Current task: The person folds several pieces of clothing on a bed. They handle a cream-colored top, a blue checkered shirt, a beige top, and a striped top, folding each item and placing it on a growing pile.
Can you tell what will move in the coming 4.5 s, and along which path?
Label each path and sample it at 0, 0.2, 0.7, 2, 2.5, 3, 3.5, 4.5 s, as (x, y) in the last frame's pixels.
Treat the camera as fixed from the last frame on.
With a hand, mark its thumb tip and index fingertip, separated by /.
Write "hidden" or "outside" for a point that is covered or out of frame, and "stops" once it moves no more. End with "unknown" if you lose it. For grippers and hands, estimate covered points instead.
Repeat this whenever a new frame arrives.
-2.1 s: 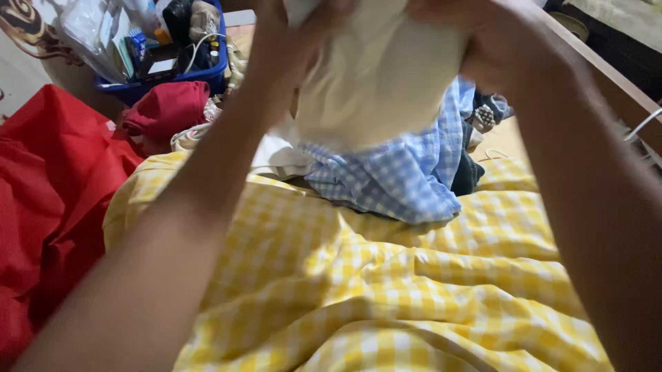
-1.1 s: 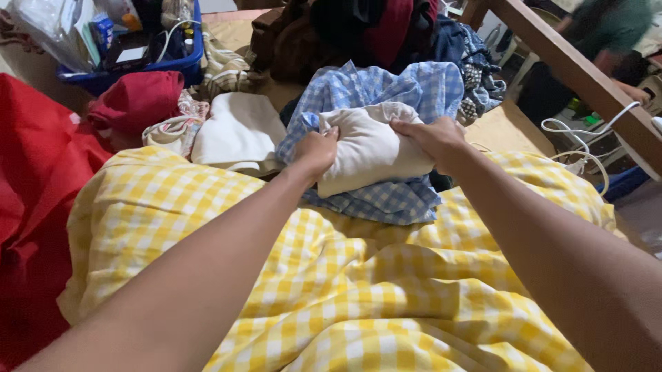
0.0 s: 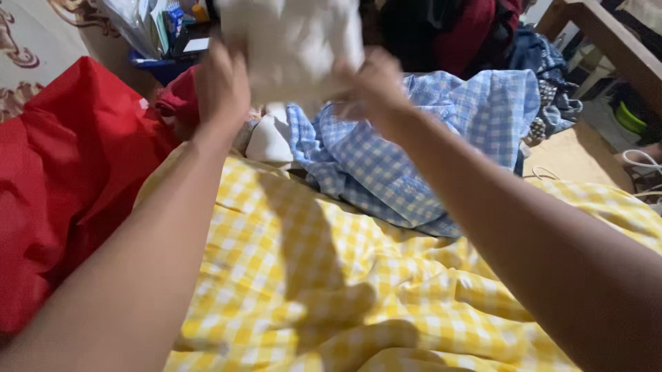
folded cream top: (292, 46) (270, 108) (257, 116) stops
olive striped top: (280, 62) (280, 62) (280, 62) (386, 144) (373, 133) (394, 166) (376, 170) (364, 147)
left hand: (240, 58)/(232, 60) (240, 108)/(229, 111) (265, 76)/(257, 79) (336, 88)/(349, 126) (344, 68)/(347, 76) (388, 79)/(406, 114) (368, 93)/(368, 104) (301, 67)/(306, 69)
right hand: (342, 81)/(350, 80) (332, 174)/(333, 153) (342, 117)/(337, 130) (400, 133)/(386, 121) (418, 126)/(415, 130) (403, 76)/(398, 95) (384, 96)/(375, 105) (432, 108)/(422, 110)

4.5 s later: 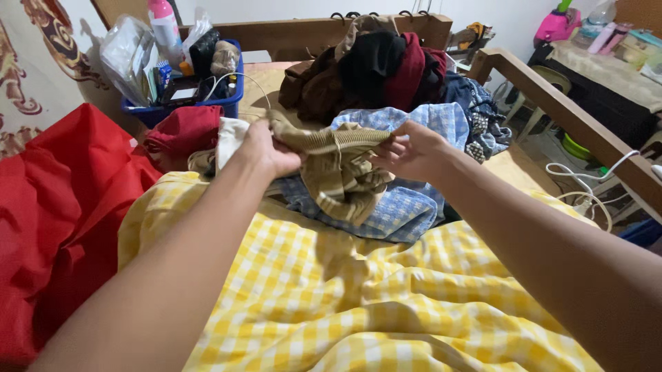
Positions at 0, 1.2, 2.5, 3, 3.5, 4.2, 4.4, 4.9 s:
olive striped top: (339, 167) (359, 128) (391, 101) (363, 147) (383, 160) (381, 161) (374, 166) (377, 169)
left hand: (283, 104)/(287, 105) (287, 98)/(297, 96) (359, 174)/(361, 173) (296, 144)/(298, 147) (341, 164)/(344, 173) (275, 55)/(284, 55) (286, 72)/(296, 60) (266, 45)/(276, 55)
right hand: (393, 134)/(386, 136) (416, 51)/(406, 56) (357, 45)/(348, 54) (402, 106)/(397, 118) (435, 90)/(427, 105) (493, 44)/(487, 24) (477, 62)/(467, 39) (476, 74)/(492, 12)

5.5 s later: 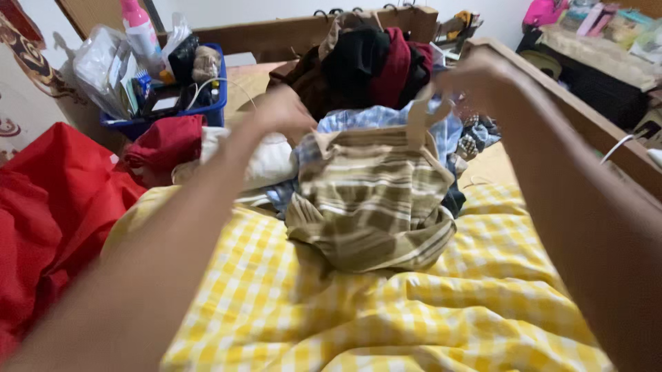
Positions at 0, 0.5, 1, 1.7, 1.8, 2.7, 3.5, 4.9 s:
olive striped top: (372, 198) (372, 178) (345, 179) (363, 159) (365, 156) (351, 121) (308, 133) (367, 158)
left hand: (316, 123)/(312, 123) (348, 207)/(349, 201) (299, 139)/(301, 128) (314, 134)/(316, 119) (318, 115)/(327, 99) (218, 69)/(242, 87) (351, 164)/(363, 174) (290, 106)/(309, 133)
right hand: (436, 107)/(447, 105) (365, 228)/(352, 211) (347, 170)/(336, 149) (356, 107)/(363, 98) (345, 131)/(351, 115) (443, 71)/(440, 86) (384, 98)/(366, 125) (438, 75)/(431, 96)

